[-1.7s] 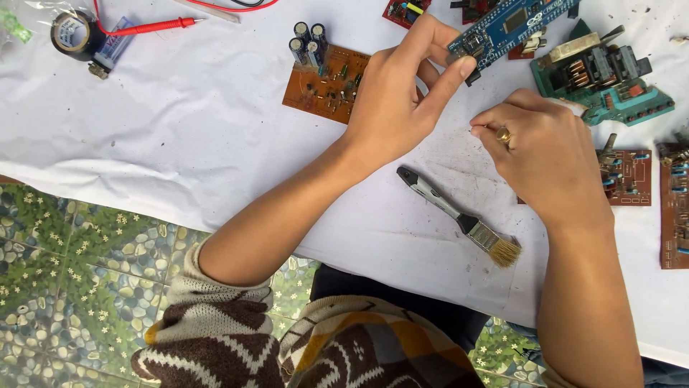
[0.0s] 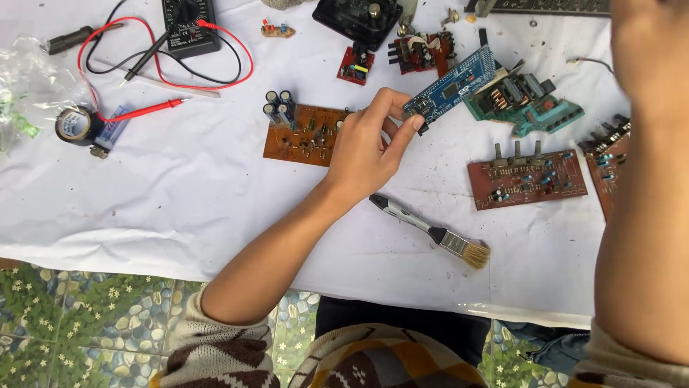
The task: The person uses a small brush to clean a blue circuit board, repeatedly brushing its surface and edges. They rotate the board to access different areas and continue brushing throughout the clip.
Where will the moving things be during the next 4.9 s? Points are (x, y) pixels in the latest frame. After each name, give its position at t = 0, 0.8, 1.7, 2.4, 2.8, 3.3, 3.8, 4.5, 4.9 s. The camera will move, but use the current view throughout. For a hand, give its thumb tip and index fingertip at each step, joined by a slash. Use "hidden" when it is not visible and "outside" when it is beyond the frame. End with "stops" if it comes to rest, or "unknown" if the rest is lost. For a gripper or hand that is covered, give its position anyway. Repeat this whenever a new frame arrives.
blue circuit board: (451, 91) (507, 159) (494, 165) (501, 166) (504, 159) (508, 157) (494, 161) stops
screwdriver with brass cap: hidden (569, 194) (536, 205) (550, 201) (559, 185) (564, 181) (539, 190) (544, 192) (542, 195)
left hand: (417, 121)/(410, 113) (453, 156)/(456, 142) (445, 162)/(446, 146) (449, 160)/(452, 157) (454, 165)/(454, 155) (451, 161)/(458, 148) (449, 157)/(441, 154) (426, 164)/(434, 162) (426, 170)/(437, 161)

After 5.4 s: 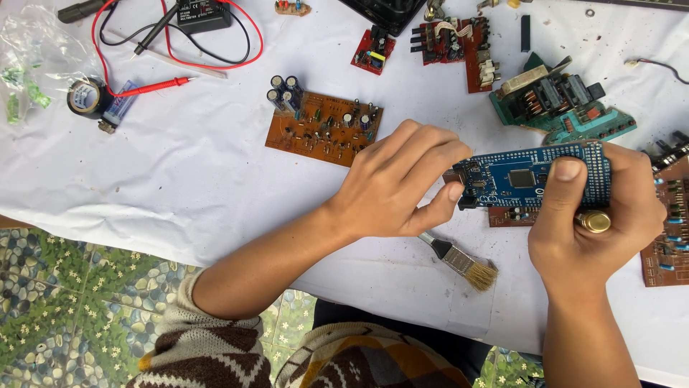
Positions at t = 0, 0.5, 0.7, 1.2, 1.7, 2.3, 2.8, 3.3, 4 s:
blue circuit board: (533, 178) (528, 189) (517, 185) (499, 161) (501, 161) (501, 164) (527, 177) (527, 179) (514, 187)
screwdriver with brass cap: (593, 221) (582, 241) (562, 239) (535, 192) (538, 194) (543, 204) (574, 228) (568, 231) (555, 239)
left hand: (459, 186)/(464, 155) (474, 182)/(468, 165) (468, 171)/(455, 157) (442, 149)/(445, 157) (441, 154)/(448, 151) (441, 146)/(442, 148) (464, 168)/(470, 156) (472, 171)/(473, 162) (463, 174)/(462, 164)
right hand: (571, 162)/(582, 163) (565, 180)/(577, 171) (545, 174)/(558, 167) (524, 137)/(533, 136) (527, 138)/(539, 133) (527, 146)/(541, 140) (558, 164)/(569, 156) (560, 168)/(572, 158) (542, 178)/(557, 165)

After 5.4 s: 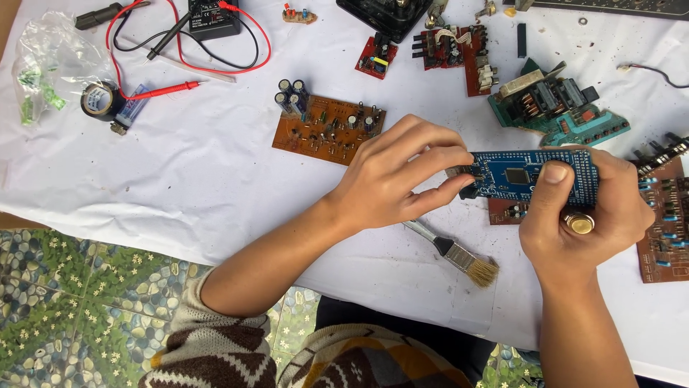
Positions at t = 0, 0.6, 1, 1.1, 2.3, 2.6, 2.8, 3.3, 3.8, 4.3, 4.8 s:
blue circuit board: (527, 177) (527, 171) (521, 176) (520, 176) (505, 186) (502, 192) stops
screwdriver with brass cap: (579, 223) (568, 219) (557, 226) (556, 229) (555, 230) stops
left hand: (470, 174)/(467, 161) (472, 160)/(472, 159) (472, 162)/(463, 161) (473, 161)/(467, 162) (457, 184)/(475, 173) (454, 187)/(471, 183) (453, 188)/(470, 183) (451, 191)/(468, 182) (451, 198)/(463, 189) stops
right hand: (561, 165)/(572, 158) (558, 159)/(568, 155) (549, 165)/(563, 155) (549, 168)/(562, 157) (525, 177)/(532, 167) (519, 182)/(529, 171) (520, 184)/(526, 172) (517, 182)/(527, 172) (515, 185)/(517, 175) stops

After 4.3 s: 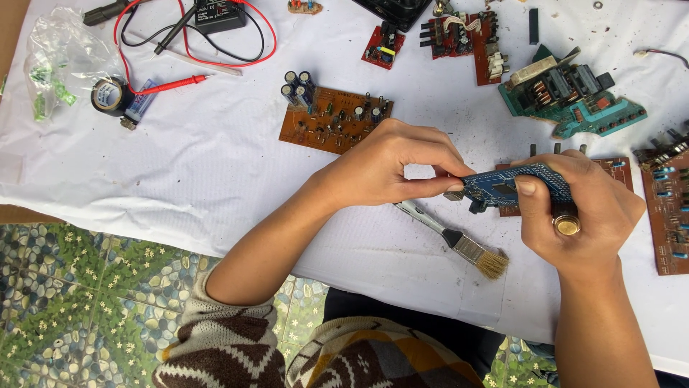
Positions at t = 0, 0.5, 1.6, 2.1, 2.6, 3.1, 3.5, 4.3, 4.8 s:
blue circuit board: (511, 186) (512, 186) (516, 180) (549, 169) (502, 144) (478, 152) (466, 153) (478, 151) (472, 150)
screwdriver with brass cap: (566, 225) (569, 226) (570, 219) (627, 203) (580, 182) (525, 156) (504, 154) (531, 167) (513, 160)
left hand: (462, 187)/(473, 179) (462, 189)/(473, 179) (466, 179)/(480, 173) (467, 192)/(487, 175) (463, 154)/(479, 126) (445, 163)/(435, 153) (441, 162)/(430, 154) (445, 163)/(433, 152) (445, 161)/(435, 150)
right hand: (528, 174)/(534, 165) (528, 175)/(534, 166) (533, 164)/(546, 157) (591, 155)/(592, 142) outside/(659, 171) (602, 119)/(577, 176) (558, 114)/(551, 169) (585, 132)/(568, 174) (588, 137)/(559, 188)

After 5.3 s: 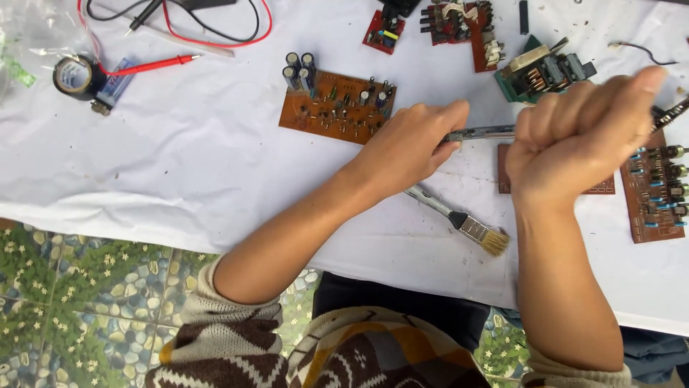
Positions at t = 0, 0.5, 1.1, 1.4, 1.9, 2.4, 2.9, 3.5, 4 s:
screwdriver with brass cap: (553, 126) (563, 122) (558, 128) (552, 129) (549, 117) (538, 99) (549, 101) (548, 105) (546, 108)
left hand: (453, 144)/(447, 134) (453, 146)/(448, 135) (455, 147)/(451, 140) (455, 149)/(450, 142) (449, 145)/(453, 143) (442, 144)/(457, 141) (437, 143)/(455, 143) (429, 140)/(455, 143) (426, 140)/(457, 141)
right hand: (663, 89)/(602, 143) (669, 69)/(612, 125) (670, 78)/(606, 134) (651, 73)/(589, 132) (642, 59)/(578, 107) (614, 28)/(569, 89) (628, 31)/(595, 79) (617, 27)/(590, 98) (613, 38)/(581, 111)

